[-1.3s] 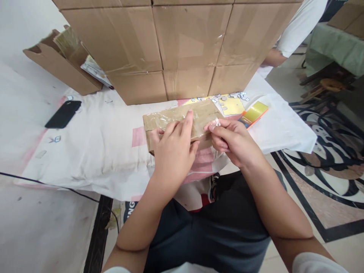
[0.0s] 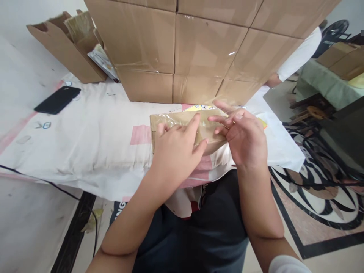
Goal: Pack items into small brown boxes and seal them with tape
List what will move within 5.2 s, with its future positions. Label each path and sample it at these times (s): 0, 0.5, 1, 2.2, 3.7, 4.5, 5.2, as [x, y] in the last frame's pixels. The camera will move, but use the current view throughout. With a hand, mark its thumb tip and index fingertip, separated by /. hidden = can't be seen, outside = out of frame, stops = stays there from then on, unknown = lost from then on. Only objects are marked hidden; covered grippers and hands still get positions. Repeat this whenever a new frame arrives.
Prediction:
small brown cardboard box: [188, 130] [191, 136] [192, 136] [196, 136] [193, 136] stops
strip of clear tape: [226, 106] [221, 107] [212, 121] [216, 126] stops
left hand: [202, 138]/[201, 116] [212, 103]/[213, 99] [211, 115]/[210, 108] [210, 116]/[210, 114] [213, 114]/[212, 114] [214, 115]/[212, 112] [217, 114]/[214, 107]
right hand: [235, 110]/[230, 126] [229, 119]/[229, 129] [221, 131]/[214, 136] [224, 136]/[221, 148] [222, 135]/[220, 122] stops

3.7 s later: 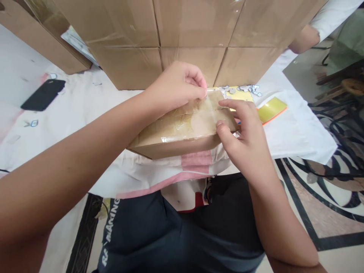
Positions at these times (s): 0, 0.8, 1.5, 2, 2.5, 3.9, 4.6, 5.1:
small brown cardboard box: [183, 127] [185, 129] [183, 129] [184, 129] [183, 128] [186, 133] [190, 134] [190, 137]
left hand: [208, 96]/[208, 95] [210, 96]/[207, 93] [214, 94]/[210, 86] [205, 90]/[205, 84] [206, 93]/[194, 97] [220, 111]/[206, 90] [225, 114]/[210, 88] [225, 115]/[210, 86]
right hand: [221, 123]/[217, 105] [221, 124]/[215, 107] [223, 124]/[216, 107] [222, 124]/[216, 107] [222, 124]/[217, 107] [222, 124]/[218, 105] [227, 115]/[216, 104] [247, 105]/[217, 104]

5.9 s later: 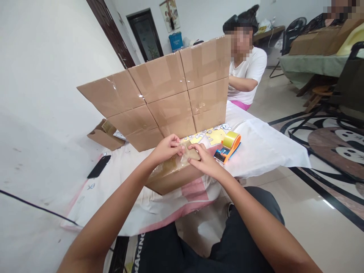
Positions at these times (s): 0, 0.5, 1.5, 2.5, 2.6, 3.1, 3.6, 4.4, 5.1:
small brown cardboard box: [175, 171] [175, 174] [175, 173] [175, 177] [175, 177] [178, 182] [173, 176] stops
left hand: [186, 148]/[179, 145] [184, 145]/[180, 148] [189, 152]/[186, 143] [189, 156]/[189, 148] [187, 154]/[190, 149] [191, 158]/[191, 150] [184, 161]/[185, 151] [182, 161]/[185, 154] [184, 159]/[186, 152]
right hand: [190, 160]/[188, 150] [190, 161]/[188, 151] [191, 159]/[189, 151] [194, 183]/[193, 145] [194, 186]/[192, 147] [196, 189]/[197, 150] [223, 120]/[221, 119] [229, 124]/[228, 124] [231, 116]/[234, 119]

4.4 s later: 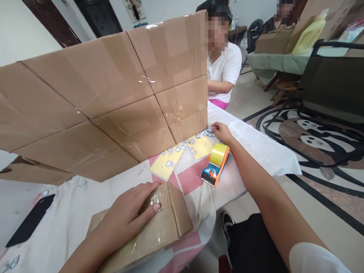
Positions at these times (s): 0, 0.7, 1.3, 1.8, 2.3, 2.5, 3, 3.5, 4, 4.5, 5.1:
small brown cardboard box: [143, 229] [145, 227] [149, 226] [148, 225] [148, 227] [147, 226] [146, 222] [145, 224] [144, 223] [146, 226] [131, 246]
left hand: [156, 204]/[162, 187] [158, 201]/[162, 184] [158, 207]/[161, 183] [159, 205]/[161, 181] [159, 205]/[160, 181] [159, 204]/[160, 180] [159, 204]/[159, 181] [159, 204]/[159, 181] [159, 203]/[158, 180] [158, 212]/[162, 187] outside/[131, 266]
right hand: [212, 130]/[210, 128] [215, 123]/[218, 127] [194, 200]/[200, 197] [185, 200]/[185, 197] [188, 195]/[184, 196] [185, 195]/[180, 195] [186, 201]/[182, 190] [185, 206]/[178, 197] [188, 220]/[172, 210] [182, 226]/[178, 197] [167, 268]/[169, 230]

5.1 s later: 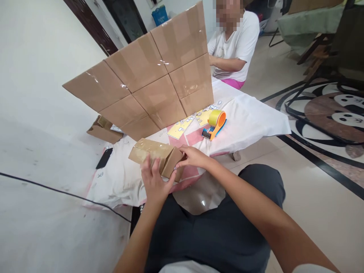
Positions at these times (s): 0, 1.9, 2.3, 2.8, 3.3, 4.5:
small brown cardboard box: [158, 159] [250, 89] [238, 79] [230, 80] stops
open brown cardboard box: [104, 131] [104, 131] [104, 131] [104, 131] [104, 131] [97, 125]
left hand: [174, 172]/[158, 158] [250, 101]/[245, 93] [242, 90]/[236, 80] [198, 113]/[199, 116] [113, 143]/[103, 143] [101, 129]/[100, 129]
right hand: [176, 170]/[178, 158] [253, 106]/[271, 101] [245, 109]/[252, 107] [242, 106]/[243, 103] [129, 150]/[121, 144] [117, 136]/[117, 132]

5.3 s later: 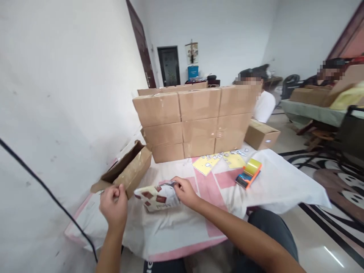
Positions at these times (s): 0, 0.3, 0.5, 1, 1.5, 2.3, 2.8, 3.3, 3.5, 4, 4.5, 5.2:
open brown cardboard box: [125, 171] [158, 184] [176, 183] [175, 183] [175, 182] [175, 182] [176, 184] [194, 195] [203, 196] [196, 194] [203, 196] [207, 196]
white packet with brown squares: [158, 196] [208, 190] [222, 187] [220, 181] [212, 176] [216, 182] [223, 175] [225, 170] [206, 191] [201, 199] [208, 220] [214, 206]
left hand: [124, 185]/[120, 197] [146, 198]/[137, 211] [156, 194]/[144, 196] [167, 200]/[157, 191] [163, 200]/[158, 200] [157, 204]/[154, 205] [160, 205]/[158, 207] [173, 212]/[172, 215] [175, 217]/[173, 222] [172, 215]/[172, 221] [176, 216]/[176, 221] [181, 216]/[181, 223]
right hand: [175, 185]/[170, 187] [223, 182]/[218, 182] [239, 175]/[233, 175] [211, 189]/[208, 173] [213, 168]/[210, 160] [220, 174]/[210, 170] [230, 167]/[226, 168] [254, 169]/[249, 164] [236, 182]/[229, 181] [213, 189]/[206, 194] [219, 210]/[213, 214] [223, 194]/[216, 195]

